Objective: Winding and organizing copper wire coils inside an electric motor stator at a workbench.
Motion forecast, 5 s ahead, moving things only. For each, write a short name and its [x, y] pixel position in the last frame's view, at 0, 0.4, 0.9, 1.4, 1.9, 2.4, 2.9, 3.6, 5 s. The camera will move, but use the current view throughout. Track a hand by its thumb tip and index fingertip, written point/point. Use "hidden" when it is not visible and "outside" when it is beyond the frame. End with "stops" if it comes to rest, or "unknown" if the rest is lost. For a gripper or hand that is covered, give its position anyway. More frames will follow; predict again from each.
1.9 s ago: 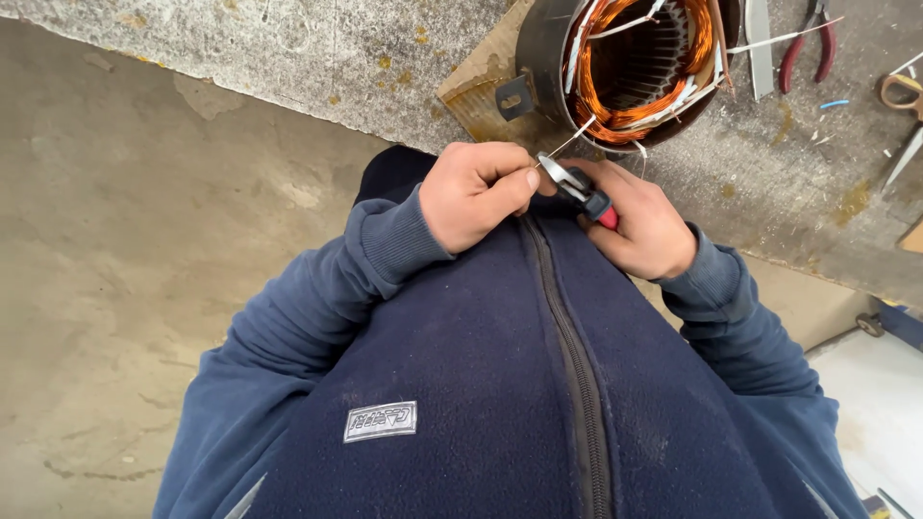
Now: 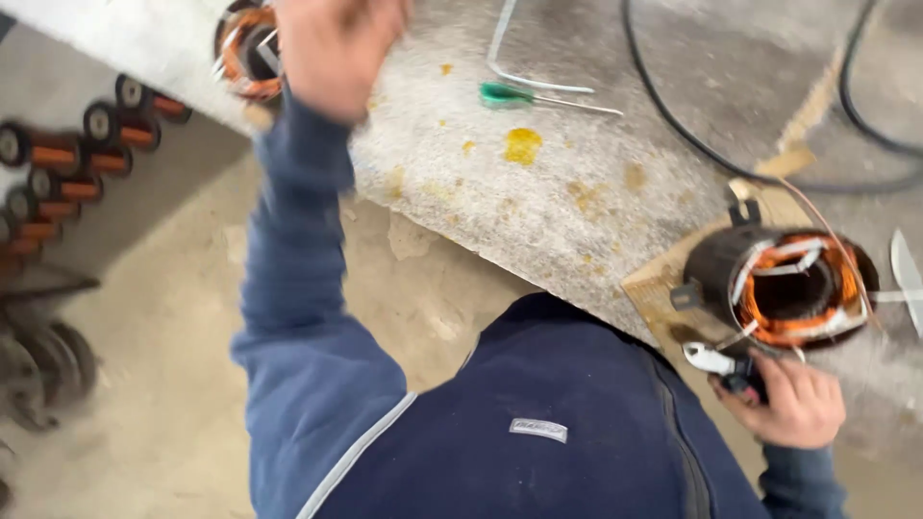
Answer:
red and black handled cutting pliers: [728, 371] [773, 396] [840, 410] stops
brown lead wire: [826, 231] [826, 231] [826, 231] [826, 231] [826, 231] [834, 313] [788, 418] [817, 358] [758, 411]
right hand: [722, 373]/[758, 354] [749, 412]/[797, 388] [693, 368]/[728, 354] [708, 346]/[730, 343] [779, 402]/[796, 399] [745, 388]/[778, 383] [783, 360]/[795, 350] [796, 353]/[808, 341] [815, 353]/[825, 339]

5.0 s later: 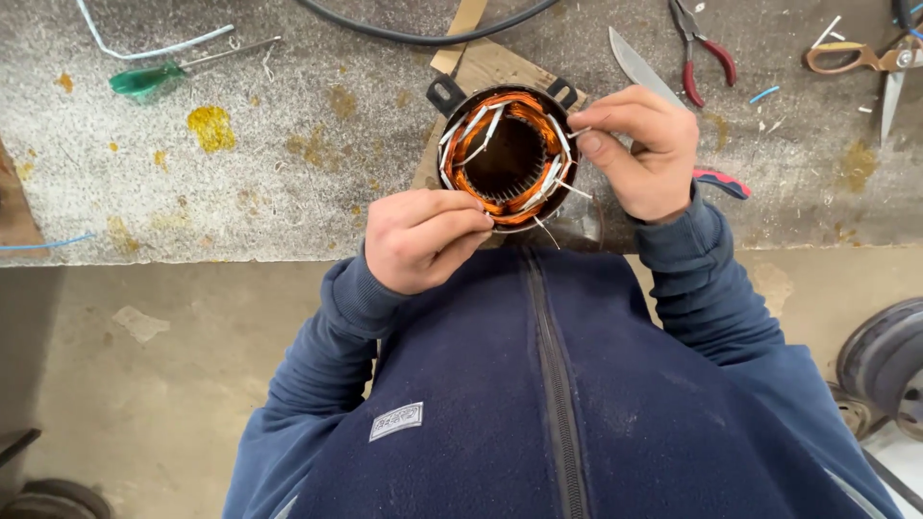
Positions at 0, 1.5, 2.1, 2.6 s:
red and black handled cutting pliers: [717, 182] [646, 181] [645, 177] [636, 171]
left hand: [482, 228]/[483, 219] [500, 138]/[511, 108] [358, 135]/[359, 133] [274, 202]/[250, 189]
right hand: [579, 138]/[581, 117] [628, 196]/[664, 151] [628, 189]/[667, 142] [636, 175]/[669, 136]

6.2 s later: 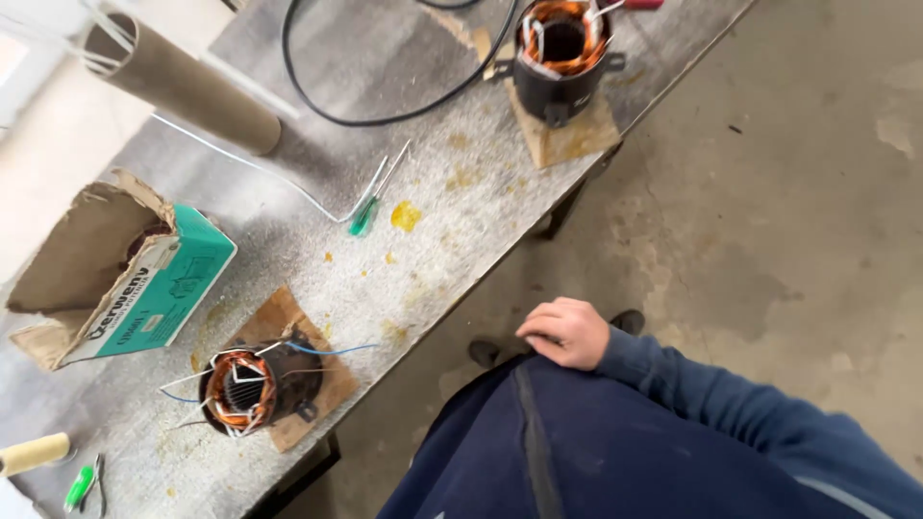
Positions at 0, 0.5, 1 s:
right hand: [532, 342]/[524, 339] [654, 233]/[654, 224] [653, 204]/[653, 195]

